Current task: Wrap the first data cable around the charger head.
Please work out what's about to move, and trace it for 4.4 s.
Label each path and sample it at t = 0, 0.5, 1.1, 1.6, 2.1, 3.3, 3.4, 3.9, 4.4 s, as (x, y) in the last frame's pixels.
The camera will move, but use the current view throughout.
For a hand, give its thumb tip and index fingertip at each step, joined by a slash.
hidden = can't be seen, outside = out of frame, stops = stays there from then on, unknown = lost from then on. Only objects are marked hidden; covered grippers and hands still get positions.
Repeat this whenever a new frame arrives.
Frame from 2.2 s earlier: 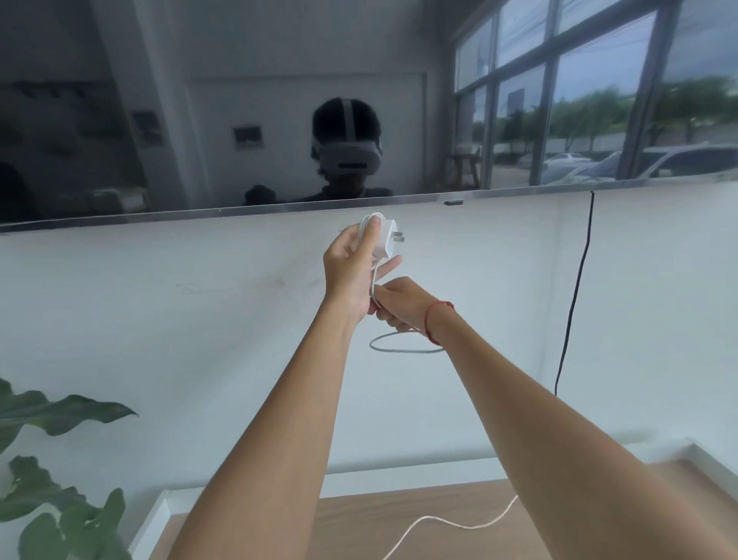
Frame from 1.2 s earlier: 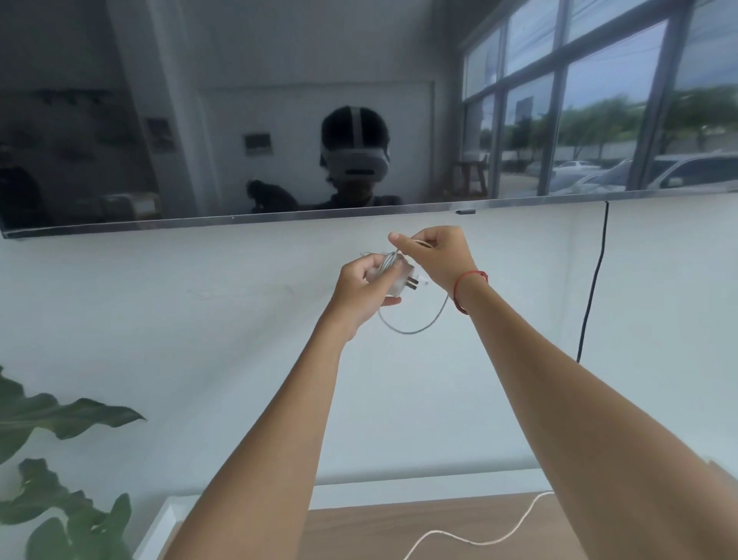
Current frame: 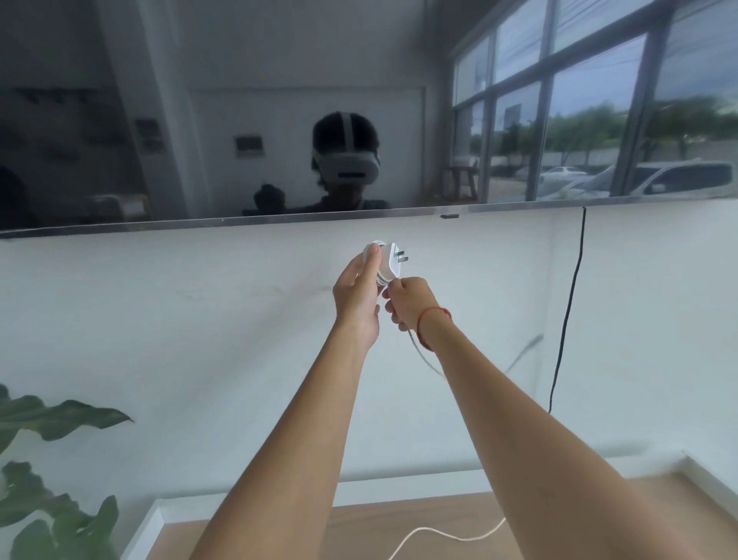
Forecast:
white charger with grey-white cable: (386, 262) (364, 292) (369, 270) (341, 313) (363, 308) (439, 530) (452, 556) outside outside
left hand: (379, 246)/(387, 251) (370, 278)/(372, 285) (359, 256)/(369, 256) (357, 310)/(359, 315) (370, 296)/(370, 297) (449, 557)/(447, 550) outside outside outside
right hand: (395, 285)/(386, 302) (378, 261)/(373, 290) (382, 276)/(375, 287) (356, 337)/(360, 348) (378, 285)/(370, 289) (450, 518)/(450, 516) (456, 548)/(455, 546) outside outside

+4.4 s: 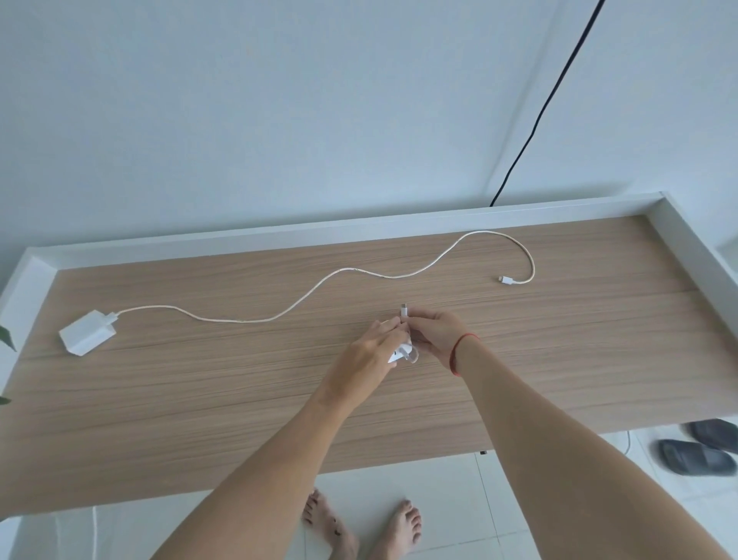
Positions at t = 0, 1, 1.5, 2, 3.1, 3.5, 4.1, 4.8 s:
left hand: (390, 372)/(403, 342) (382, 330)/(388, 318) (380, 333)/(385, 325) (384, 334)/(381, 323) (400, 333)/(402, 325) (403, 333)/(394, 317) (402, 334)/(396, 330) (390, 331)/(397, 326)
right hand: (401, 323)/(396, 318) (389, 310)/(386, 310) (389, 318)/(387, 314) (395, 328)/(388, 318) (411, 327)/(406, 323) (401, 323)/(402, 319) (403, 324)/(399, 321) (400, 325)/(408, 332)

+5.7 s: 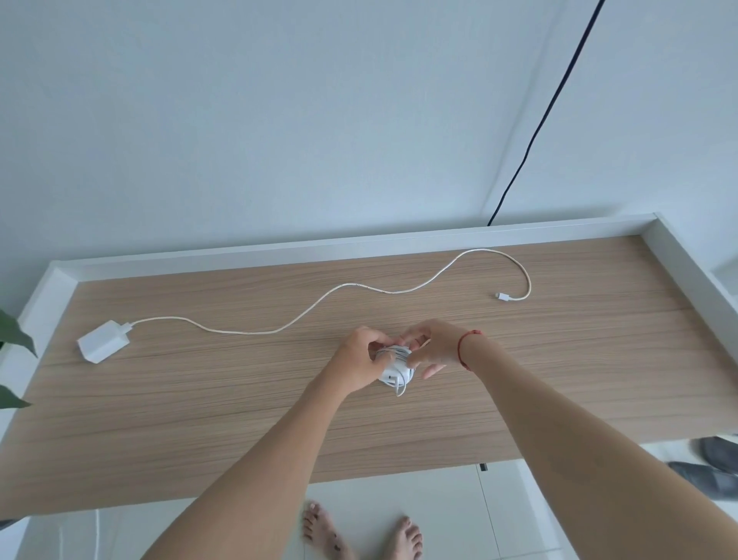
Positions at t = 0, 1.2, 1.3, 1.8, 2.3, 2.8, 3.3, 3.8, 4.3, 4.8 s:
left hand: (392, 353)/(396, 341) (390, 357)/(390, 351) (388, 359)/(388, 349) (383, 366)/(389, 361) (386, 360)/(388, 343) (382, 356)/(393, 339) (392, 364)/(394, 339) (388, 359)/(393, 343) stops
right hand: (409, 366)/(389, 347) (408, 347)/(393, 346) (408, 347)/(392, 346) (388, 369)/(384, 345) (398, 358)/(379, 351) (401, 359)/(377, 349) (404, 359)/(377, 348) (401, 357)/(380, 348) (394, 364)/(386, 347) (389, 365)/(383, 345)

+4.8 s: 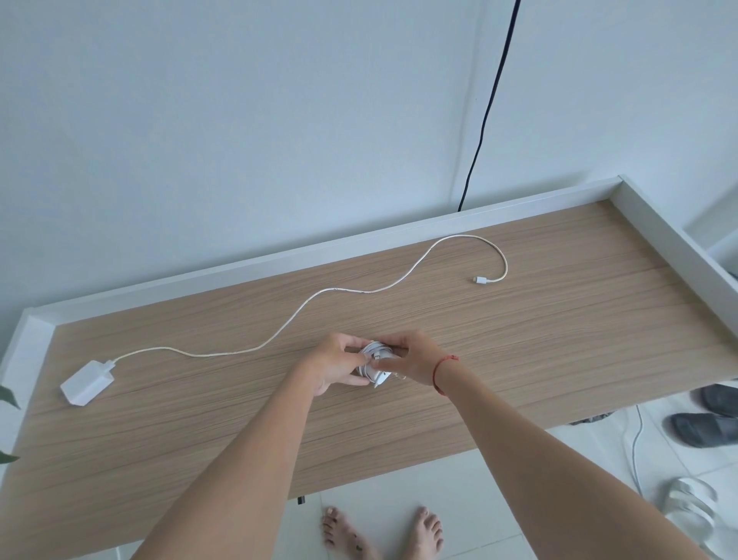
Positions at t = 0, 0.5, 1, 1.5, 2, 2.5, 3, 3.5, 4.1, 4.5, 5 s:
white charger with grey-white cable: (376, 363) (389, 358) (386, 350) (392, 350) (396, 350) (397, 352) (396, 352) (396, 351) (397, 350) (450, 333) (620, 313)
left hand: (372, 359)/(375, 348) (385, 354)/(386, 343) (379, 344)/(386, 337) (386, 341)/(388, 333) (381, 347)/(390, 335) (385, 346)/(391, 332) (385, 347)/(392, 331) (386, 346)/(392, 328) (385, 343)/(386, 344) (442, 326)/(438, 323) (611, 305)/(598, 301)
right hand: (373, 365)/(366, 346) (380, 355)/(393, 353) (393, 342)/(398, 345) (402, 336)/(403, 337) (426, 358)/(412, 351) (407, 343)/(405, 344) (409, 346)/(410, 345) (415, 356)/(414, 350) (410, 341)/(402, 333) (470, 339)/(455, 323) (639, 332)/(629, 305)

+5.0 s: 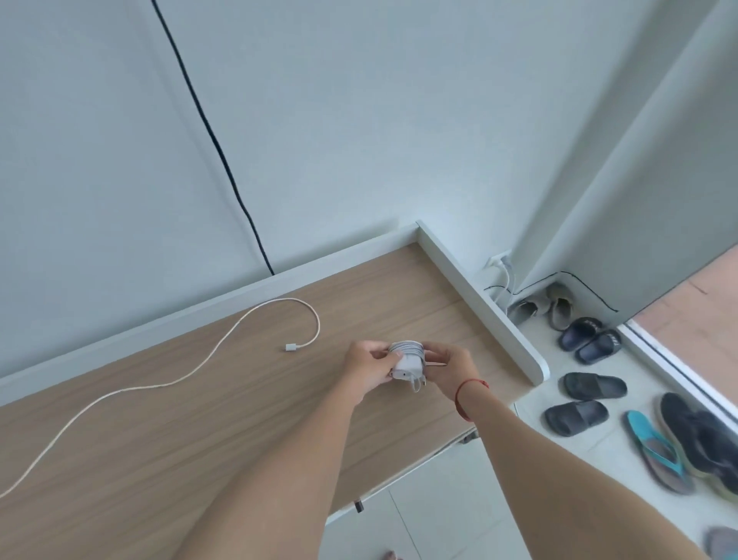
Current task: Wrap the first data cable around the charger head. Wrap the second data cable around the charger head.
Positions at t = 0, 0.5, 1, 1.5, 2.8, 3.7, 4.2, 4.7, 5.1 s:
white charger with white cable: (98, 401) (98, 401) (98, 401) outside outside (54, 340) outside outside outside
left hand: (399, 355)/(394, 351) (373, 346)/(363, 342) (25, 419)/(34, 413) outside outside outside outside outside outside
right hand: (423, 379)/(412, 354) (435, 342)/(431, 327) (96, 397)/(115, 373) outside outside (2, 323)/(56, 366) outside outside outside

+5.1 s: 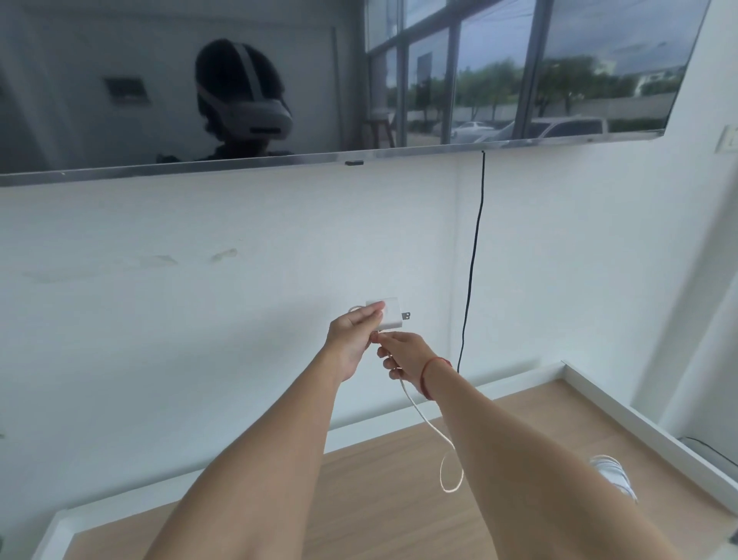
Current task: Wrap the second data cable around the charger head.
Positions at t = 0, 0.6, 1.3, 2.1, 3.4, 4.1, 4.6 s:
white charger with white cable: (386, 314) (384, 292) (382, 254) (369, 276) (375, 255) (343, 259) (351, 254)
left hand: (383, 316)/(388, 305) (377, 283)/(386, 287) (374, 243)/(379, 241) (372, 276)/(379, 281) (373, 248)/(378, 249) (345, 253)/(348, 253) (352, 247)/(356, 248)
right hand: (376, 338)/(369, 347) (387, 263)/(383, 280) (393, 269)/(382, 288) (368, 299)/(365, 315) (392, 242)/(387, 249) (358, 278)/(351, 298) (358, 275)/(349, 292)

